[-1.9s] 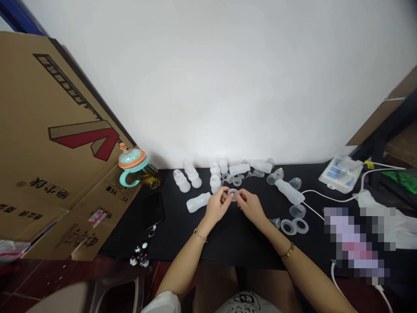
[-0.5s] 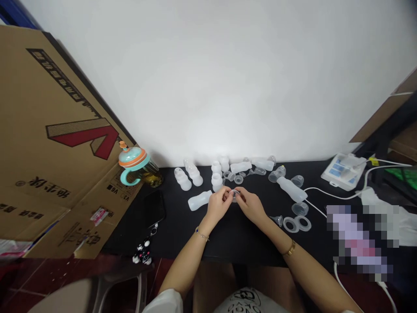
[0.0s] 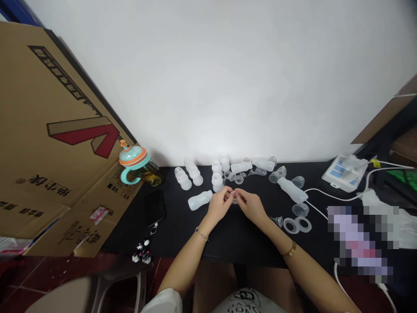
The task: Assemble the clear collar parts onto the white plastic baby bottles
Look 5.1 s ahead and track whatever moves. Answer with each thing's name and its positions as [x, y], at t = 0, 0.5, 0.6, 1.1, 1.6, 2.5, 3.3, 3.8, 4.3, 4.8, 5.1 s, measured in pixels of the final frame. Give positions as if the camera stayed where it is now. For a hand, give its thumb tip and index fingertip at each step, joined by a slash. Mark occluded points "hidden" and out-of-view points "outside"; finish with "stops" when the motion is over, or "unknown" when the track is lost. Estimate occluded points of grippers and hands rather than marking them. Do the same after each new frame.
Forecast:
right hand: [236, 195]/[233, 195] [237, 196]/[232, 193] [237, 196]/[232, 193] [237, 195]/[233, 193] [235, 194]/[233, 194] [236, 194]/[232, 192] [235, 196]/[232, 190] [235, 192]/[233, 185] [239, 187]/[236, 185] [237, 191]/[239, 190] [236, 192]/[236, 192]

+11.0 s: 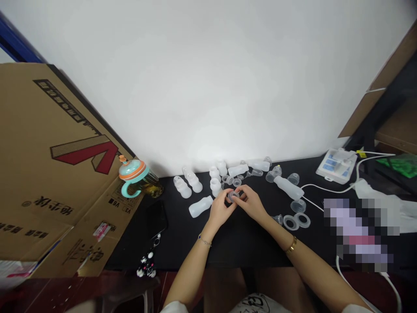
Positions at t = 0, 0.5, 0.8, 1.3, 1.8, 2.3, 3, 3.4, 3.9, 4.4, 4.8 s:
white plastic baby bottle: [289, 189] [289, 189] [289, 189] [289, 189] [289, 189] [290, 186] [260, 193] [247, 204] [256, 183] [261, 181] [253, 185]
left hand: [236, 200]/[234, 192] [236, 205]/[236, 199] [236, 206]/[236, 197] [234, 202]/[235, 202] [234, 200]/[235, 201] [235, 199]/[235, 201] [236, 201]/[236, 201] [236, 202]/[236, 200] [236, 202]/[236, 200] [237, 200]/[236, 199] [236, 197]/[234, 196]
right hand: [234, 196]/[235, 195] [235, 199]/[231, 201] [235, 201]/[231, 202] [236, 194]/[234, 196] [270, 179]/[271, 173] [279, 183]/[280, 174] [262, 181]/[262, 173] [242, 199]/[243, 190] [257, 175]/[255, 172] [262, 174]/[258, 172] [251, 181]/[254, 172]

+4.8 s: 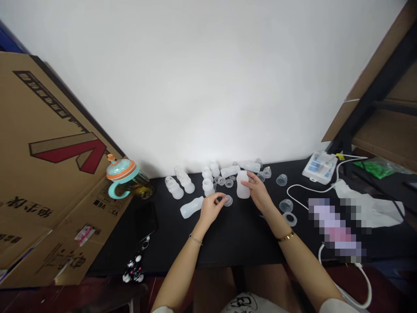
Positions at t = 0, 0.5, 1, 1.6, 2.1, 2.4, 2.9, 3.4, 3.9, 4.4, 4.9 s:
clear collar with nipple: [227, 200] [225, 195] [220, 197] [216, 190] [216, 193] [213, 196] [214, 196] [214, 197] [214, 194] stops
white plastic baby bottle: [243, 184] [241, 182] [244, 184] [232, 198] [229, 203] [227, 204] [226, 204] [226, 204] [226, 202] [225, 203] [227, 199]
left hand: [228, 197]/[226, 197] [224, 195]/[222, 193] [216, 189]/[214, 198] [210, 187]/[209, 192] [212, 188]/[211, 194] [210, 187]/[209, 195] [211, 186]/[209, 195] [212, 186]/[210, 194] [213, 187]/[211, 192] stops
right hand: [242, 181]/[246, 172] [238, 187]/[236, 175] [246, 176]/[242, 176] [228, 196]/[227, 186] [226, 203]/[223, 192] [225, 207]/[221, 195] [224, 208]/[221, 195] [223, 208]/[221, 195] [224, 206]/[222, 192] [221, 206]/[221, 188] [228, 190]/[226, 185]

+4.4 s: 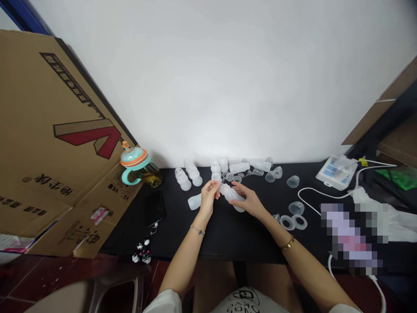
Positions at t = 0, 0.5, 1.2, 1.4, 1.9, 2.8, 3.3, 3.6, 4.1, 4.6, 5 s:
white plastic baby bottle: [235, 199] [238, 195] [235, 184] [236, 184] [237, 184] [238, 185] [237, 182] [237, 182] [238, 182] [240, 184] [240, 187]
left hand: [220, 181]/[218, 186] [219, 181]/[217, 185] [214, 179]/[213, 182] [215, 180]/[214, 182] [217, 181]/[216, 183] [219, 182]/[217, 183] [222, 183]/[217, 183] [221, 182]/[215, 182] [223, 185]/[217, 183] [227, 189]/[221, 179] [233, 196]/[229, 182]
right hand: [230, 201]/[230, 183] [237, 186]/[235, 181] [241, 189]/[240, 178] [243, 184]/[243, 175] [245, 180]/[244, 176] [245, 179]/[243, 179] [244, 183]/[243, 172] [243, 185]/[244, 171] [245, 180]/[243, 175] [249, 176]/[245, 182] [247, 177]/[244, 183]

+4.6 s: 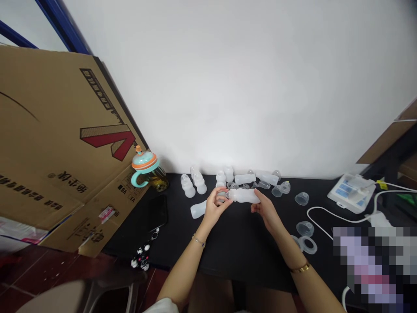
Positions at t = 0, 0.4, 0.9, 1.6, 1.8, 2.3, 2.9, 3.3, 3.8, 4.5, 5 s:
left hand: [231, 200]/[226, 190] [237, 209]/[234, 194] [233, 201]/[231, 191] [228, 194]/[226, 190] [229, 195]/[227, 190] [231, 198]/[228, 190] stops
right hand: [254, 189]/[250, 194] [252, 189]/[249, 195] [250, 191]/[247, 195] [246, 200]/[247, 188] [245, 202]/[246, 188] [245, 202]/[247, 187] [245, 199]/[246, 188] [245, 198]/[246, 188] [245, 197]/[245, 190] [244, 195]/[242, 193] [244, 199]/[244, 189]

